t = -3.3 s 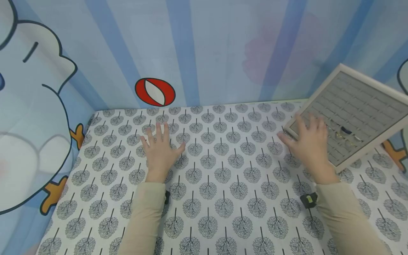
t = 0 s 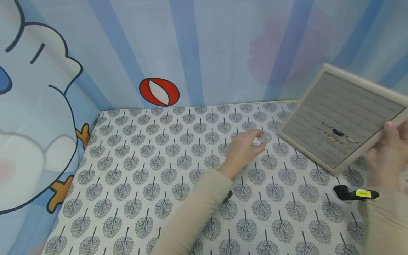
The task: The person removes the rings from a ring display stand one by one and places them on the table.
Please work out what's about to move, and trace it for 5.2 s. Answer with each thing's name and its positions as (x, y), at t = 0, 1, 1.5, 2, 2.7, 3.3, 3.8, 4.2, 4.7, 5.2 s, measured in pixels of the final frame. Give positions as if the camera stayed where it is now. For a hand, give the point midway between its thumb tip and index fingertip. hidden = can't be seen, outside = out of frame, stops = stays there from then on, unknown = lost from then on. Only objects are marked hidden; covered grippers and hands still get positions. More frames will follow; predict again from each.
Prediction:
framed grey ring display stand: hidden (278, 119) (266, 121) stops
thin metal ring: hidden hidden hidden hidden hidden (249, 129) (218, 122) (187, 122) (155, 132) (139, 143)
black ring: hidden (278, 131) (267, 133) stops
gold ring: hidden (274, 137) (265, 140) stops
left hand: (260, 136) (260, 130) (254, 130) (253, 131) (252, 133) (245, 128) (216, 122) (189, 122) (159, 131) (143, 141)

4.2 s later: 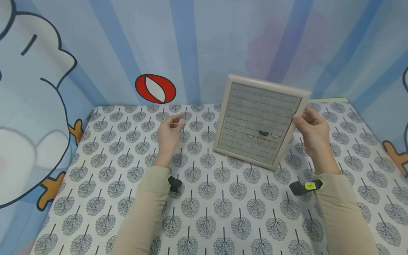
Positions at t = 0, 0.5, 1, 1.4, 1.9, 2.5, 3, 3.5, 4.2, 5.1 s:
thin metal ring: (184, 120) (151, 129) (134, 141) (133, 144) hidden hidden (133, 144) stops
left hand: (185, 120) (154, 129) (138, 138) (137, 142) (136, 141) (153, 124) (190, 118) (226, 129) (245, 136) (247, 139)

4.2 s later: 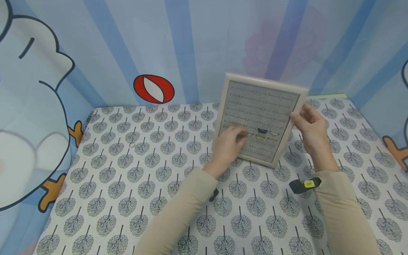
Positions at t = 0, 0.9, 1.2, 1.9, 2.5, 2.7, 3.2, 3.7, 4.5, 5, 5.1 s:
shiny silver ring: (249, 134) (250, 134) (248, 136) (215, 119) (167, 123) (158, 126) (141, 137) (141, 141) hidden hidden hidden
left hand: (243, 135) (246, 137) (244, 136) (214, 120) (171, 123) (161, 126) (145, 134) (145, 138) (143, 135) (153, 124) (157, 120)

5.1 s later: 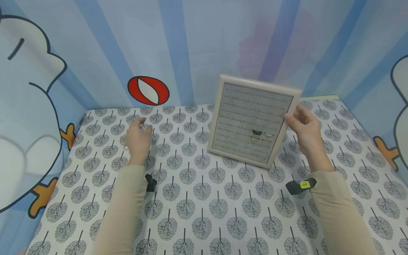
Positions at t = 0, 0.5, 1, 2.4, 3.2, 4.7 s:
black ring: (257, 132) (257, 132) (257, 132) (258, 133) (256, 133) (168, 126)
left hand: (152, 122) (191, 114) (229, 125) (253, 135) (251, 136) (171, 126)

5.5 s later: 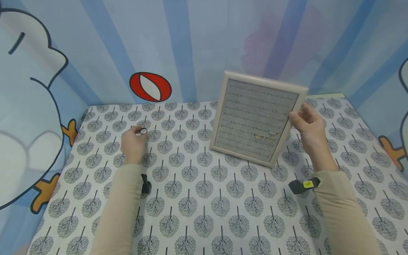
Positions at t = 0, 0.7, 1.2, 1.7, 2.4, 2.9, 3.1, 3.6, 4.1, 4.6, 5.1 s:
left hand: (148, 129) (146, 134) (146, 134) (152, 128) (189, 117) (225, 124) (235, 129) (251, 135) (255, 138) stops

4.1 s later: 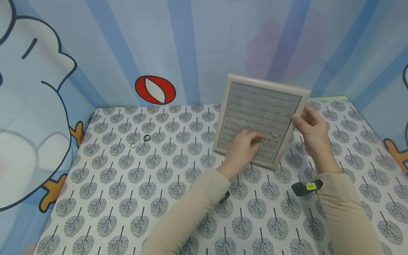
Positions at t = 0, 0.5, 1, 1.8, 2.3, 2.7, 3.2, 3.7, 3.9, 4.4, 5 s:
gold ring: (262, 140) (262, 140) (261, 142) (235, 128) (202, 124) (176, 127) (153, 141) (153, 146) stops
left hand: (257, 140) (257, 141) (257, 142) (234, 128) (204, 124) (178, 128) (157, 140) (157, 144) (157, 144) (157, 144) (165, 133)

